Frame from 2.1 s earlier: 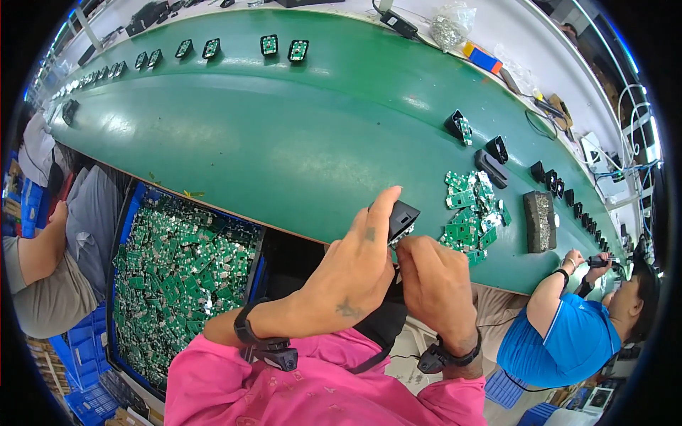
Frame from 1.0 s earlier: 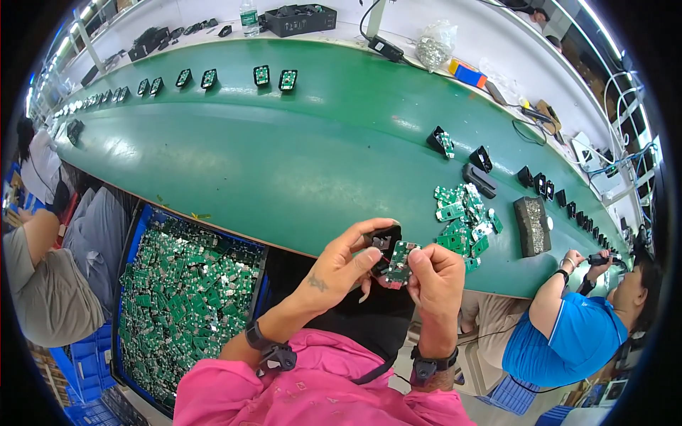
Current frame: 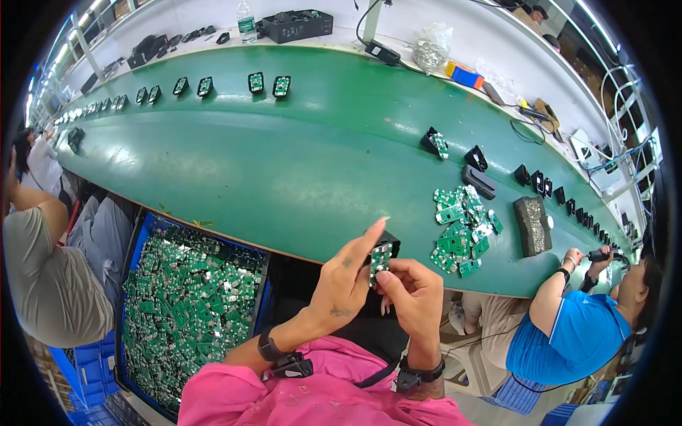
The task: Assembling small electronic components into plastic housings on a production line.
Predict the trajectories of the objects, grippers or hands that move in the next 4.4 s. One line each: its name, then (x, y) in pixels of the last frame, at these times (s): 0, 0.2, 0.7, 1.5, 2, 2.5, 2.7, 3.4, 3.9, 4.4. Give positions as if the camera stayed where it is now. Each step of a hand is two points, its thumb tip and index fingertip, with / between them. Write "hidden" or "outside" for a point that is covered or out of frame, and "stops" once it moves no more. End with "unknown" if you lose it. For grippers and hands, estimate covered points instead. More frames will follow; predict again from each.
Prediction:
black plastic housing: (386, 248) (388, 252) (383, 247) (382, 227) (355, 119) (318, 88) stops
green circuit board: (379, 263) (380, 267) (381, 251) (381, 227) (355, 120) (318, 87) stops
black plastic housing: (430, 141) (430, 141) (430, 141) (430, 141) (430, 141) (430, 141) (424, 129) (377, 199) (384, 224) (383, 232)
green circuit board: (440, 145) (440, 145) (440, 145) (440, 145) (440, 145) (440, 145) (432, 131) (382, 211) (389, 234) (388, 244)
left hand: (371, 266)/(386, 228) (366, 268)/(378, 231) (370, 260)/(376, 229) (368, 240)/(373, 217) (343, 118)/(346, 112) (308, 81)/(298, 72) (373, 128)/(368, 111) (382, 232)/(382, 195) (390, 258)/(388, 216) (383, 268)/(390, 220)
right hand: (383, 272)/(380, 270) (386, 275)/(385, 279) (385, 264)/(393, 275) (385, 237)/(383, 216) (412, 190)/(422, 176) (431, 157)/(446, 133) (425, 155)/(440, 134) (395, 221)/(397, 216) (384, 254)/(381, 247) (403, 258)/(405, 259)

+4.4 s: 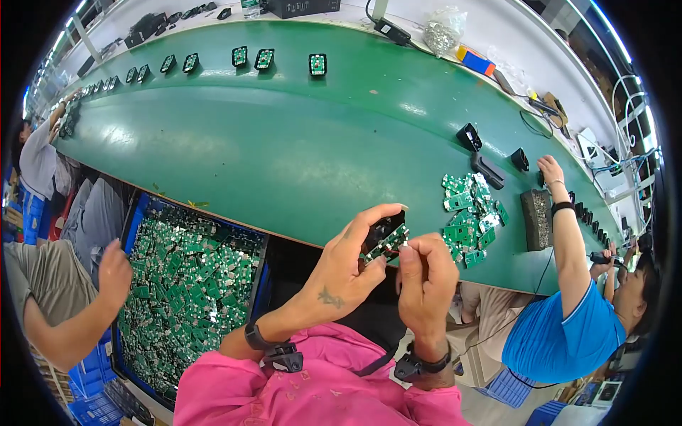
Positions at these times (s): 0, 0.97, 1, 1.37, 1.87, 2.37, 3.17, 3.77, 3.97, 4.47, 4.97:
black plastic housing: (384, 230) (392, 223) (392, 223) (401, 225) (404, 222) (405, 222) (385, 220) (406, 237) (399, 231) (402, 229) (405, 229)
green circuit board: (388, 244) (395, 243) (394, 243) (399, 244) (405, 244) (406, 244) (395, 251) (398, 265) (393, 256) (402, 234) (404, 235)
left hand: (381, 260)/(391, 209) (382, 257)/(396, 195) (381, 257)/(395, 194) (387, 260)/(398, 203) (388, 263)/(402, 200) (392, 266)/(404, 199) (377, 225)/(378, 199) (399, 258)/(412, 223) (380, 252)/(403, 219) (387, 250)/(393, 205) (389, 236)/(395, 201)
right hand: (403, 250)/(405, 251) (406, 257)/(406, 253) (407, 258)/(406, 254) (412, 265)/(408, 257) (409, 263)/(413, 262) (408, 263)/(409, 261) (389, 261)/(393, 259) (407, 249)/(411, 260) (395, 255)/(399, 257) (405, 235)/(410, 250) (412, 233)/(412, 246)

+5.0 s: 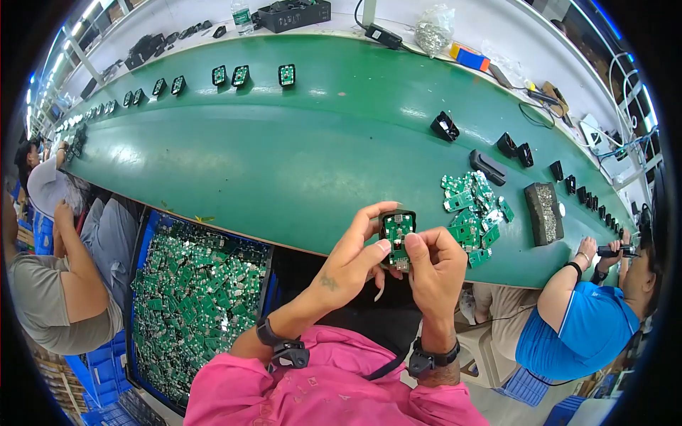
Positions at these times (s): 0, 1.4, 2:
black plastic housing: (397, 231) (380, 180) (371, 137)
green circuit board: (397, 237) (379, 180) (368, 138)
left hand: (386, 240)/(391, 205) (370, 176)/(379, 179) (363, 137)/(368, 127)
right hand: (409, 235)/(411, 248) (408, 215)/(405, 202) (386, 243)/(390, 233)

